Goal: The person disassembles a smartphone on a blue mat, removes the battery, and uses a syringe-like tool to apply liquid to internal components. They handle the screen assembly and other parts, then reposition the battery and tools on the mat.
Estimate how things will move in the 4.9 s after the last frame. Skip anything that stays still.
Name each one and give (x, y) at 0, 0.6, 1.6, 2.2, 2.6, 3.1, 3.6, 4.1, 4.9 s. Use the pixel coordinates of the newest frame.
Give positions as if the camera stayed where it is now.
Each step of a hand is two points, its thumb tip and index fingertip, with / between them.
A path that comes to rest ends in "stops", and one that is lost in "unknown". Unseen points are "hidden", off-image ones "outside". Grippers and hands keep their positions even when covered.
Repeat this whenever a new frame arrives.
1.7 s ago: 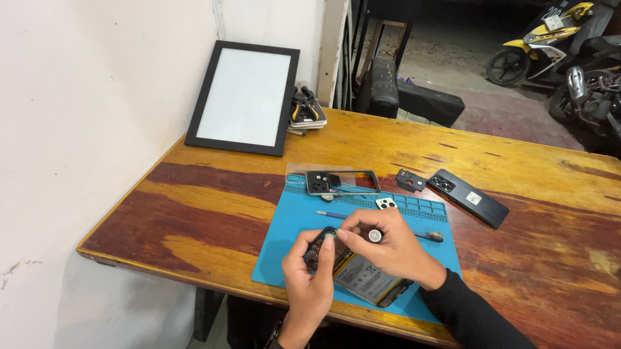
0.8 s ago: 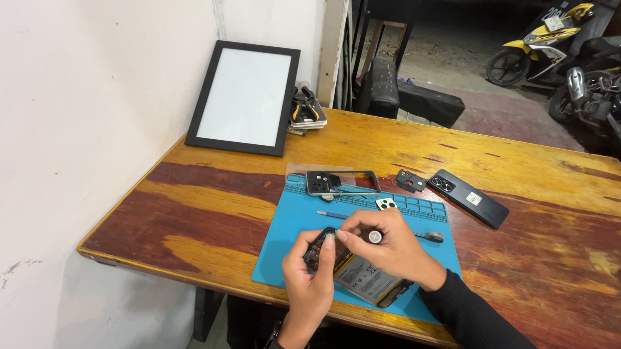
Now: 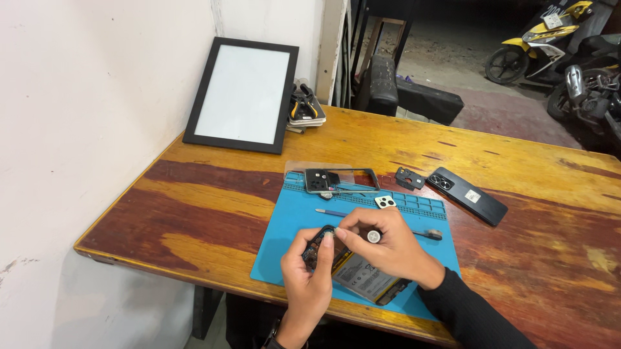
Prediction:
precision screwdriver with silver cap: (373, 235) (371, 235) (370, 241) (371, 247) (372, 241) stops

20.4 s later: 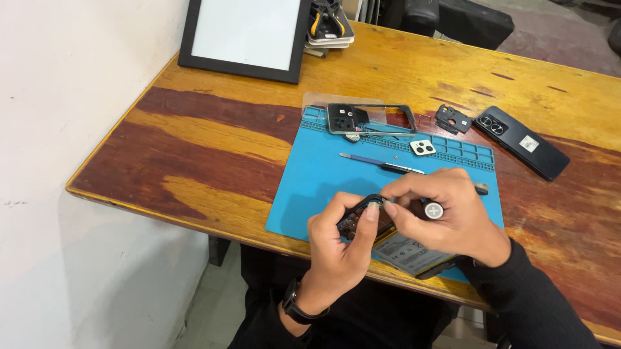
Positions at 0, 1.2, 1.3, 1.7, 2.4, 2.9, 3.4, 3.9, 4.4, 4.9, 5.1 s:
precision screwdriver with silver cap: (431, 208) (429, 202) (429, 203) (428, 205) (423, 196) (424, 197) (425, 199) (421, 193) (421, 185) (430, 189) (430, 189)
left hand: (375, 207)/(372, 212) (374, 203)/(374, 209) (373, 203)/(374, 209) (373, 204)/(374, 208) (375, 195)/(375, 204) (373, 195)/(374, 204) (374, 197)/(375, 203) (366, 193)/(372, 198) stops
right hand: (390, 208)/(384, 199) (386, 203)/(380, 197) (385, 203)/(380, 198) (385, 204)/(380, 199) (384, 195)/(379, 193) (384, 197)/(377, 193) (385, 200)/(379, 196) (384, 189)/(376, 187) (380, 184)/(376, 188) (393, 200)/(388, 201) (393, 200)/(389, 202)

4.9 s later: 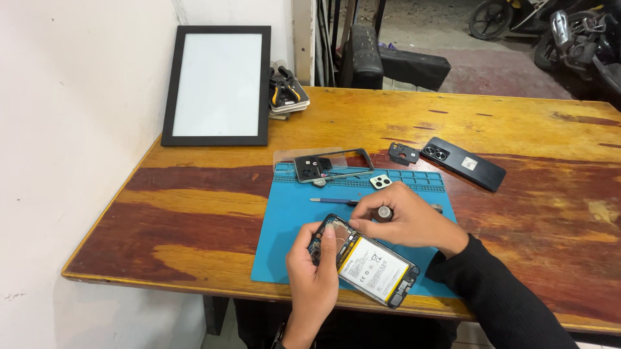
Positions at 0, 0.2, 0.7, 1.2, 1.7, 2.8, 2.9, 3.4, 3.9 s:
opened smartphone with exposed battery: (364, 261) (363, 260) (365, 260) (360, 254) (367, 246) (349, 245) stops
precision screwdriver with silver cap: (382, 213) (382, 213) (384, 213) (389, 214) (398, 205) (365, 213) (378, 199) (423, 172) (413, 173)
left hand: (332, 228)/(340, 231) (332, 228)/(340, 231) (333, 227)/(340, 230) (332, 229)/(334, 225) (368, 255)/(340, 217) (338, 267)/(301, 220) (340, 264)/(304, 213) (334, 127)/(326, 123) (334, 168)/(322, 149)
right hand: (354, 227)/(352, 229) (354, 228)/(352, 230) (355, 227)/(353, 229) (364, 230)/(360, 232) (374, 223)/(367, 223) (350, 263)/(347, 215) (362, 224)/(364, 194) (419, 182)/(412, 166) (400, 178)/(404, 174)

